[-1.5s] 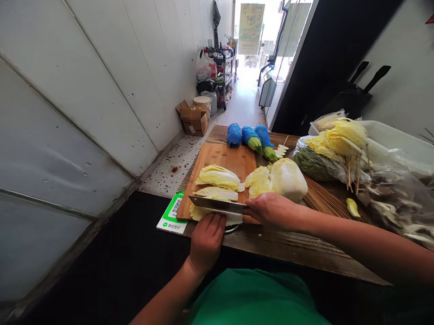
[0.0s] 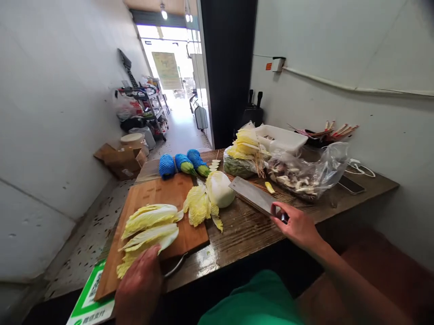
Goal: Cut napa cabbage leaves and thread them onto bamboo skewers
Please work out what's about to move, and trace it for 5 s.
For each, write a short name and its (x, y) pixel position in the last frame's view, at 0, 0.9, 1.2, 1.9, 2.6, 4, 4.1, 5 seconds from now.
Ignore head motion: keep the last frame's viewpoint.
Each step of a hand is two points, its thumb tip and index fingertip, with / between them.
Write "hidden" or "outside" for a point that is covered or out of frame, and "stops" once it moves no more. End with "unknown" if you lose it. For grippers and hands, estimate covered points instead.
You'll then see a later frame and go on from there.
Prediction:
steel cleaver: (258, 198) (274, 190) (277, 200) stops
napa cabbage leaf piece: (148, 253) (147, 247) (158, 230) (166, 211) (135, 226) (142, 261) (151, 263) (146, 280)
napa cabbage leaf piece: (149, 237) (149, 237) (161, 219) (177, 207) (180, 215) (149, 240) stops
left hand: (155, 262)/(159, 247) (163, 253)/(165, 241) (152, 232)/(151, 223) (167, 205)/(168, 196) (138, 218)/(137, 212) (143, 253)/(143, 243) (154, 256)/(158, 241) (167, 264)/(166, 259)
right hand: (273, 217)/(272, 208) (285, 202)/(286, 198) (265, 198)/(266, 202) unknown

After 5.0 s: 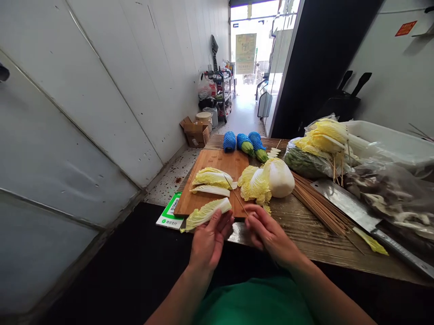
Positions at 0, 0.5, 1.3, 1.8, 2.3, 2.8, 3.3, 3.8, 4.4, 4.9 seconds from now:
bamboo skewer: (241, 204) (242, 225) (244, 224) (246, 224) (255, 190) (261, 203) (263, 207) (264, 211) stops
napa cabbage leaf piece: (207, 213) (211, 207) (211, 207) (213, 207) (232, 189) (236, 215) (237, 225) (241, 228) (242, 226) (245, 227)
left hand: (222, 211)/(222, 207) (220, 203)/(222, 199) (221, 203)/(223, 200) (224, 204)/(226, 199) (223, 201)/(219, 187) (239, 202)/(243, 204) (246, 206)/(250, 214) (250, 209)/(258, 216) (252, 211)/(258, 216) (255, 210)/(262, 217)
right hand: (246, 218)/(240, 215) (256, 250)/(244, 233) (259, 250)/(247, 232) (259, 245)/(248, 228) (265, 200)/(256, 196) (278, 211)/(263, 205) (281, 215)/(265, 209) (284, 221)/(267, 215) (281, 220)/(263, 215) (270, 215)/(263, 219)

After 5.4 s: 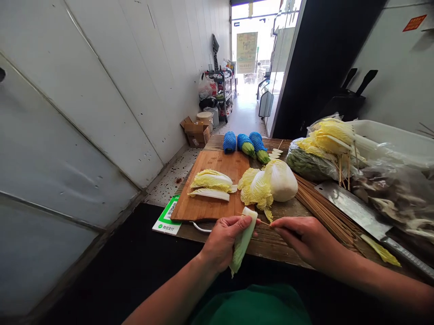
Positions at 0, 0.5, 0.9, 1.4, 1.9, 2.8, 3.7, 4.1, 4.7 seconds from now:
bamboo skewer: (264, 223) (269, 213) (271, 204) (268, 213) (266, 212) (267, 210) (268, 214) (268, 214) (265, 216)
napa cabbage leaf piece: (243, 238) (255, 229) (261, 223) (253, 225) (252, 228) (255, 227) (259, 232) (260, 234) (260, 236)
napa cabbage leaf piece: (210, 193) (210, 193) (216, 196) (229, 214) (229, 214) (229, 214) (233, 219) (235, 219) (238, 226)
left hand: (253, 217)/(259, 224) (241, 209)/(248, 212) (215, 199)/(219, 190) (237, 208)/(228, 204) (232, 206)/(232, 208) (237, 197)/(238, 201) (242, 205)/(242, 209) (244, 207)/(245, 210) (249, 213)/(250, 217)
right hand: (277, 232)/(268, 235) (276, 219)/(276, 230) (280, 212)/(282, 224) (270, 213)/(273, 224) (270, 216)/(270, 224) (274, 217)/(272, 225) (278, 221)/(276, 231) (278, 222)/(279, 234) (276, 225)/(276, 237)

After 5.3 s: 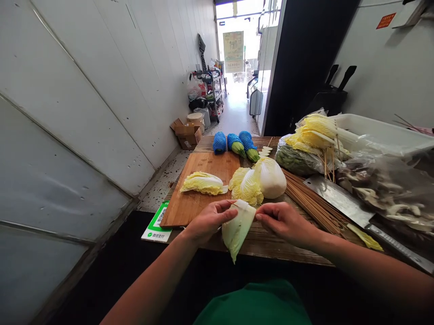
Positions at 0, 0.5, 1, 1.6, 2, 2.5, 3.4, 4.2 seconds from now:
bamboo skewer: (251, 212) (265, 208) (263, 206) (255, 205) (256, 203) (258, 204) (260, 207) (255, 210)
napa cabbage leaf piece: (243, 232) (255, 229) (252, 228) (246, 224) (248, 226) (249, 227) (250, 230) (246, 232)
napa cabbage leaf piece: (233, 227) (247, 219) (246, 218) (239, 214) (241, 217) (241, 218) (242, 221) (238, 222)
napa cabbage leaf piece: hidden (212, 182) (213, 180) (206, 205) (216, 208) (212, 203) (212, 202) (203, 209)
left hand: (239, 211)/(245, 208) (209, 185)/(214, 177) (216, 181)/(220, 177) (218, 187)/(226, 191) (220, 211)/(230, 207) (207, 212)/(214, 201) (207, 200)/(213, 197) (211, 199)/(213, 193)
right hand: (255, 216)/(256, 227) (271, 210)/(262, 205) (267, 208)/(269, 221) (259, 206)/(256, 214) (260, 204)/(259, 212) (260, 206)/(260, 214) (261, 209)/(261, 218) (257, 210)/(256, 219)

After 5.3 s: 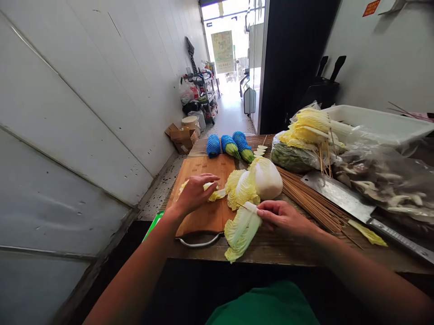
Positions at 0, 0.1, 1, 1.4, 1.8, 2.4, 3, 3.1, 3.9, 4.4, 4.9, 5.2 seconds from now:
bamboo skewer: (254, 211) (255, 211) (262, 208) (256, 208) (272, 211) (269, 220) (265, 229) (259, 229) (248, 226) (252, 229) stops
napa cabbage leaf piece: (245, 237) (245, 236) (251, 234) (248, 234) (259, 229) (255, 237) (251, 245) (246, 249) (243, 249) (246, 253) (247, 253) (248, 256)
napa cabbage leaf piece: (237, 226) (237, 225) (243, 223) (239, 224) (252, 218) (249, 224) (246, 231) (240, 234) (234, 239) (236, 242) stops
napa cabbage leaf piece: (207, 187) (212, 185) (226, 194) (220, 210) (224, 213) (195, 188) (200, 194) (202, 204) (214, 236) (214, 237) (216, 239) (217, 239)
left hand: (216, 184)/(221, 180) (224, 180)/(227, 180) (230, 192)/(231, 186) (226, 209)/(227, 193) (232, 207)/(233, 192) (196, 195)/(199, 190) (202, 204)/(203, 193) (206, 211)/(205, 202) (218, 222)/(224, 224) (221, 222)/(228, 221) (223, 223)/(229, 226) (225, 225)/(231, 229)
right hand: (257, 212)/(256, 220) (257, 211)/(257, 220) (265, 209)/(264, 218) (259, 210)/(259, 218) (277, 216)/(273, 223) unknown

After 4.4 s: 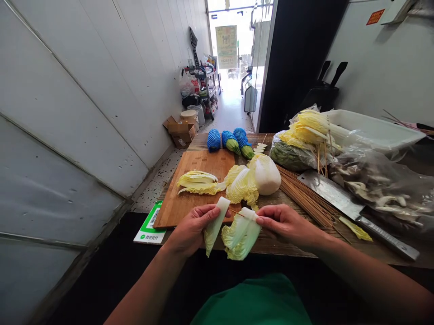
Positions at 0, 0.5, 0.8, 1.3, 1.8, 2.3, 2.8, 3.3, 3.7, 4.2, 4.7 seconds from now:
bamboo skewer: (252, 218) (251, 219) (252, 220) (252, 220) (253, 224) (252, 222) (251, 223) (240, 217) (237, 197) (237, 212) (250, 201)
napa cabbage leaf piece: (245, 240) (247, 241) (248, 243) (248, 247) (250, 257) (248, 257) (247, 250) (220, 226) (225, 185) (219, 205) (241, 206)
napa cabbage leaf piece: (236, 230) (237, 231) (238, 232) (238, 235) (239, 244) (239, 241) (238, 237) (211, 217) (223, 173) (222, 192) (235, 181)
napa cabbage leaf piece: (215, 225) (217, 226) (218, 226) (223, 226) (225, 230) (225, 232) (226, 228) (201, 208) (219, 161) (223, 179) (234, 168)
left hand: (222, 211)/(229, 211) (224, 212)/(230, 215) (226, 214)/(231, 218) (230, 214)/(235, 223) (233, 219)/(239, 229) (233, 219)/(240, 222) (234, 218)/(243, 213) (213, 207)/(220, 200) (209, 217)/(210, 207) (239, 204)/(239, 203) (252, 243)/(254, 244)
right hand: (255, 218)/(256, 231) (256, 219)/(256, 232) (257, 222)/(257, 233) (257, 221)/(258, 234) (258, 227)/(265, 242) (255, 223)/(265, 239) (253, 223)/(261, 238) (253, 228)/(251, 240) (244, 215)/(237, 223) (237, 234)/(234, 245) (251, 224)/(243, 225)

